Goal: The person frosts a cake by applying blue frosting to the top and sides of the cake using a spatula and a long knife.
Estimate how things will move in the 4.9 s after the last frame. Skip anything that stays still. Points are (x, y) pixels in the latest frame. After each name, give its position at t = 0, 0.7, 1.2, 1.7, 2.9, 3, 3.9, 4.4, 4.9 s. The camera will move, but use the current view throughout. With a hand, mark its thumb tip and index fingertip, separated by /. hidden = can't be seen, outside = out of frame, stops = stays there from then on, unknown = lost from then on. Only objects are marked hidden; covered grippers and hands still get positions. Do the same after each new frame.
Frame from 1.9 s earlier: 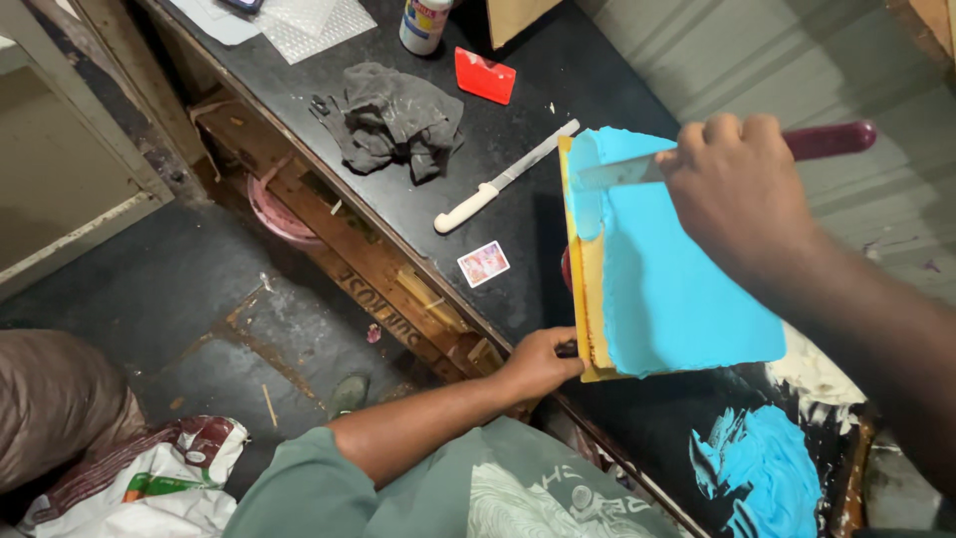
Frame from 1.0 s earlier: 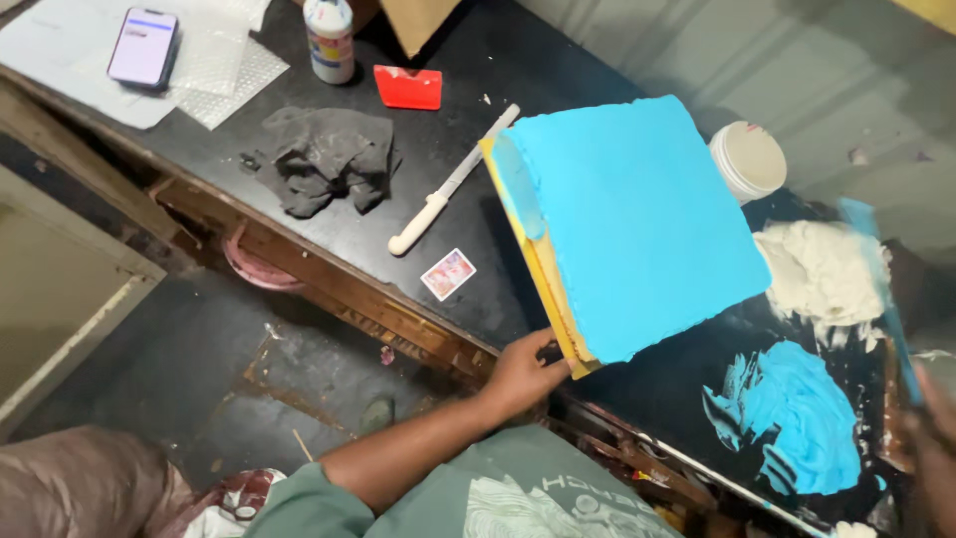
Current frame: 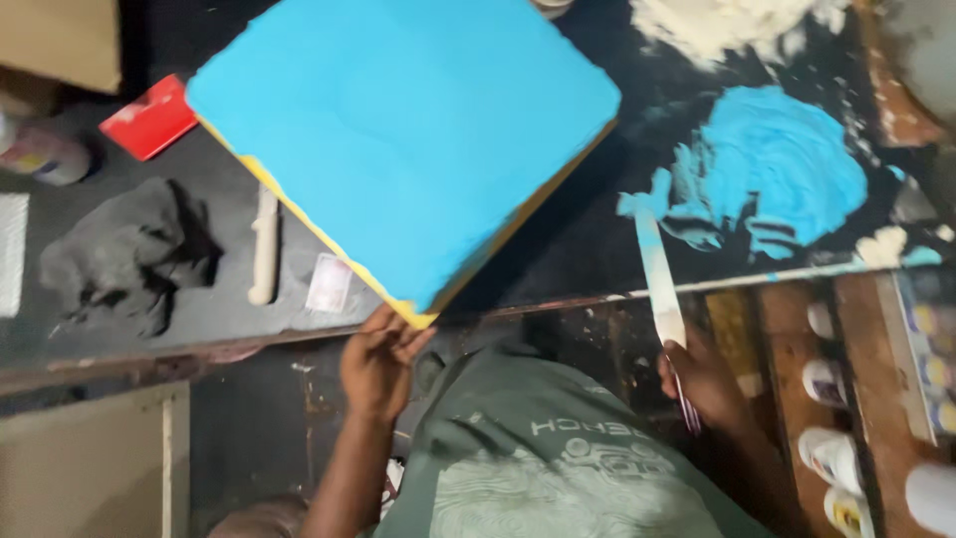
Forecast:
square blue frosted cake on gold board: (403, 134) (388, 145) (384, 129) (394, 132) (405, 133) (400, 139) (398, 135) (413, 129) (403, 149)
icing spatula with maroon handle: (668, 317) (597, 336) (733, 325) hidden (716, 315) (742, 306) (803, 253) (585, 168) (314, 209)
left hand: (379, 331)/(403, 293) (411, 330)/(439, 293) (361, 340)/(387, 318) (309, 329)/(316, 284) (454, 334)/(468, 309) (441, 329)/(455, 308) (413, 323)/(427, 310) (432, 312)/(453, 297) (442, 314)/(455, 293)
right hand: (665, 342)/(657, 332) (616, 373)/(602, 312) (733, 346)/(737, 323) (780, 328)/(785, 307) (715, 339)/(724, 314) (731, 323)/(744, 296) (905, 306)/(801, 260) (622, 218)/(524, 198) (352, 261)/(309, 232)

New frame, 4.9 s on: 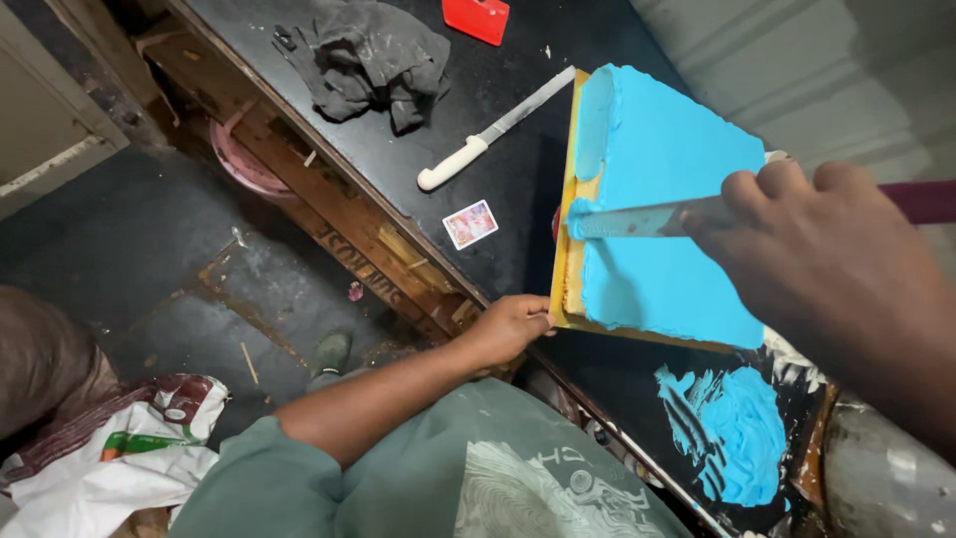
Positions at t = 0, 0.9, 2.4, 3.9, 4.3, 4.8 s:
square blue frosted cake on gold board: (657, 212) (657, 214) (642, 185) (647, 213) (657, 213) (671, 204)
icing spatula with maroon handle: (762, 211) (726, 58) (673, 452) (645, 491) (798, 511) (789, 334)
left hand: (554, 320)/(568, 316) (558, 330)/(565, 332) (522, 272)/(529, 261) (531, 291)/(540, 280) (536, 299)/(545, 296) (544, 305)/(561, 298)
right hand: (746, 251)/(706, 211) (695, 102)/(681, 82) (665, 479)/(678, 461) (649, 514)/(650, 486) outside/(786, 516) (796, 420)/(718, 323)

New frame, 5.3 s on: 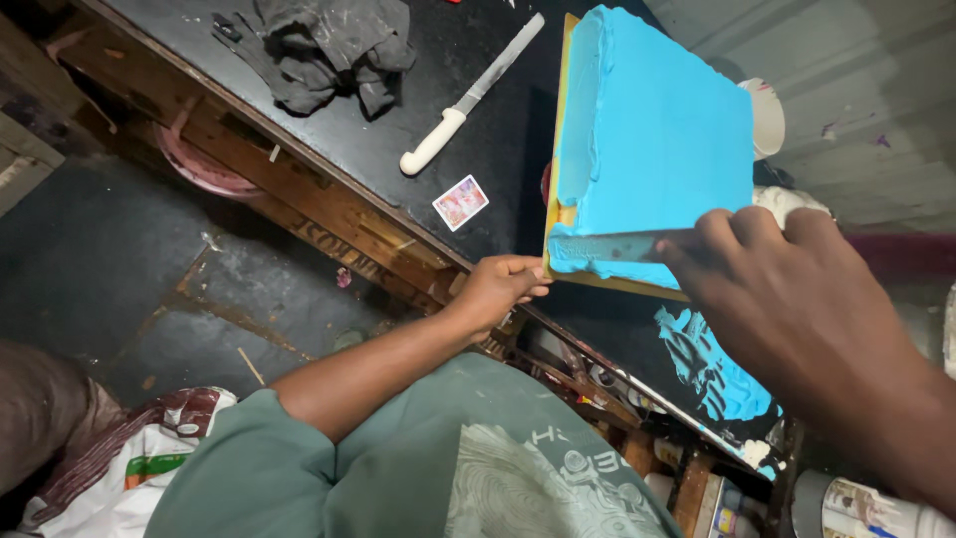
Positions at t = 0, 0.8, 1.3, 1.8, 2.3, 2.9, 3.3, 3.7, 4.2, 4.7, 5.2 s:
square blue frosted cake on gold board: (650, 152) (644, 164) (642, 157) (645, 145) (646, 144) (652, 152) (648, 153) (639, 158) (643, 152) (645, 140) (642, 173)
icing spatula with maroon handle: (762, 248) (741, 80) outside (734, 24) (749, 237) (759, 282) (753, 253) (733, 109) outside (834, 226) (685, 433)
left hand: (538, 270)/(551, 265) (545, 282)/(552, 282) (547, 278)/(552, 279) (547, 270)/(556, 269) (546, 273)/(554, 270) (540, 270)/(553, 265) (544, 274)/(552, 268) (541, 275)/(549, 275) (545, 269)/(552, 270) (490, 227)/(511, 221) (487, 194)/(500, 196)
right hand: (742, 296)/(678, 234) (689, 114)/(674, 98) (676, 1)/outside (693, 54)/(694, 71) (724, 269)/(671, 242) (753, 336)/(675, 272) (719, 288)/(675, 234) (701, 136)/(671, 116) (670, 3)/(657, 8) (747, 252)/(715, 234) (673, 432)/(684, 418)

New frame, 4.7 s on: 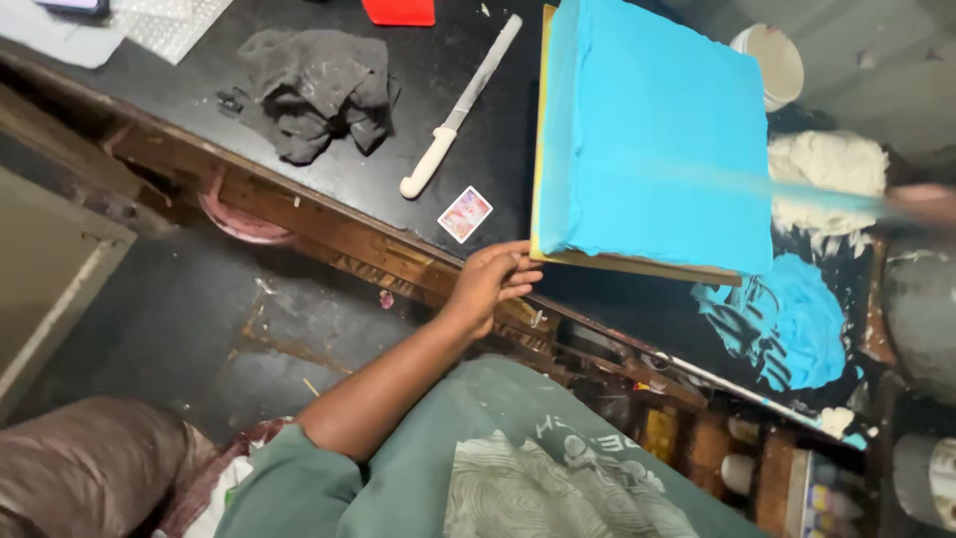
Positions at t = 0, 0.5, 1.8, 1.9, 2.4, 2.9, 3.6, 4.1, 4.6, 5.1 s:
square blue frosted cake on gold board: (654, 142) (658, 174) (613, 152) (613, 152) (613, 152) (613, 152) (600, 148) (592, 137) (547, 143) (633, 179)
icing spatula with maroon handle: (859, 203) (764, 433) (750, 458) (742, 472) (767, 464) (727, 459) (761, 476) (701, 448) (811, 377) (822, 171)
left hand: (513, 255)/(533, 245) (504, 224)/(518, 224) (501, 395)/(492, 374) (477, 407)/(462, 389) (458, 400)/(441, 378) (561, 299)/(540, 268) (555, 265)/(560, 253) (556, 274)/(556, 266) (525, 269)/(533, 268) (555, 291)/(558, 263)
right hand: (769, 244)/(733, 230) (750, 434)/(760, 418) (738, 473)/(738, 456) (738, 478)/(735, 464) (752, 500)/(770, 480) (722, 485)/(719, 466) (755, 500)/(764, 480) (703, 472)/(696, 449) (832, 413)/(820, 369) (851, 234)/(760, 178)

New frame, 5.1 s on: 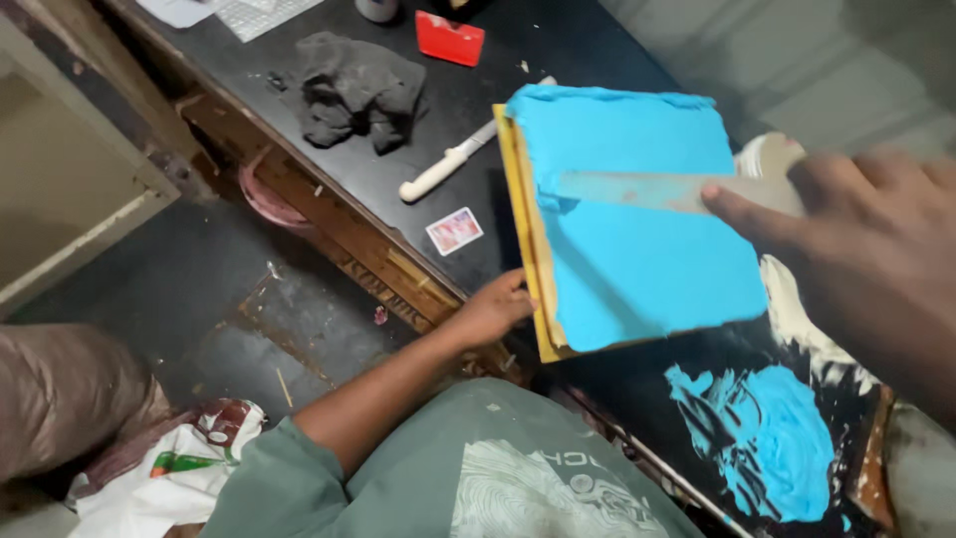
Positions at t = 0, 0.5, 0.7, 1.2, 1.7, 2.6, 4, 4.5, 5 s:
square blue frosted cake on gold board: (630, 217) (635, 221) (632, 231) (632, 236) (635, 231) (641, 229) (628, 226) (628, 220) (612, 175)
icing spatula with maroon handle: (777, 196) (664, 118) (666, 147) (662, 164) (660, 113) (645, 44) (673, 102) (615, 346) (590, 447)
left hand: (539, 300)/(547, 278) (542, 317)/(557, 285) (542, 322)/(556, 292) (542, 328)/(558, 296) (547, 325)/(561, 293) (554, 334)/(563, 308) (545, 327)/(562, 293) (501, 244)/(508, 223) (459, 211)/(472, 203)
right hand: (798, 257)/(725, 196) (659, 163)/(617, 134) (653, 182)/(622, 159) (645, 199)/(621, 178) (621, 148)/(611, 131) (610, 89)/(579, 75) (662, 150)/(629, 107) (727, 468)/(739, 467) (592, 464)/(584, 451)

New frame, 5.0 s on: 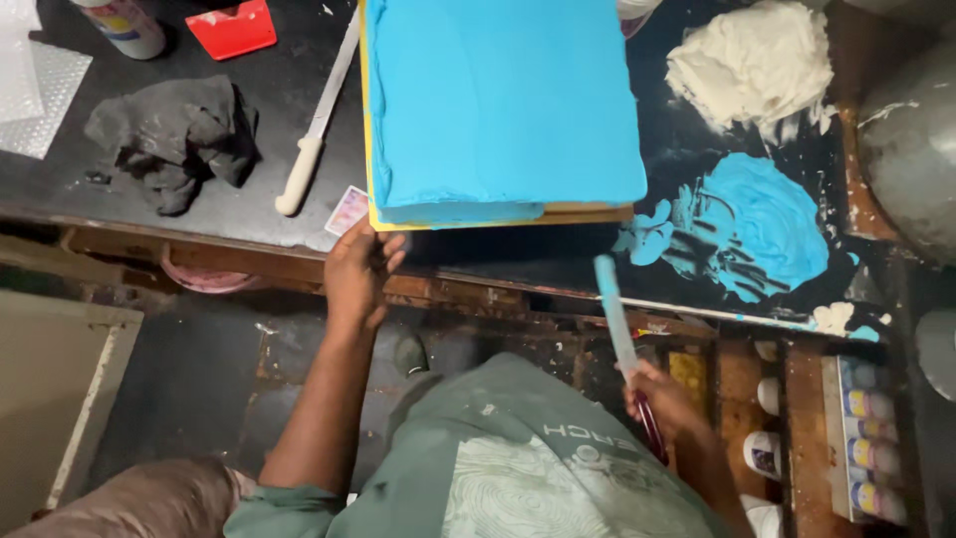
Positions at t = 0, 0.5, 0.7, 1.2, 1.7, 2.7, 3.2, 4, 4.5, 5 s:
square blue frosted cake on gold board: (500, 97) (460, 84) (456, 78) (459, 83) (461, 103) (485, 98) (428, 126) (498, 118) (501, 117) (503, 132)
icing spatula with maroon handle: (627, 359) (608, 303) (596, 288) (553, 348) (736, 343) (729, 334) (714, 309) (503, 201) (492, 163) (414, 45)
left hand: (367, 228)/(378, 209) (431, 237)/(438, 219) (438, 235)/(443, 218) (439, 238)/(445, 221) (394, 244)/(396, 222) (454, 275)/(458, 265) (491, 286)/(492, 261) (476, 289)/(489, 277) (478, 297)/(491, 277) (469, 303)/(486, 283)
right hand: (635, 374)/(624, 364) (607, 329)/(622, 280) (592, 307)/(603, 257) (570, 375)/(559, 320) (724, 370)/(732, 344) (727, 352)/(724, 330) (735, 350)/(721, 309) (535, 278)/(435, 213) (504, 217)/(460, 181) (402, 115)/(385, 86)

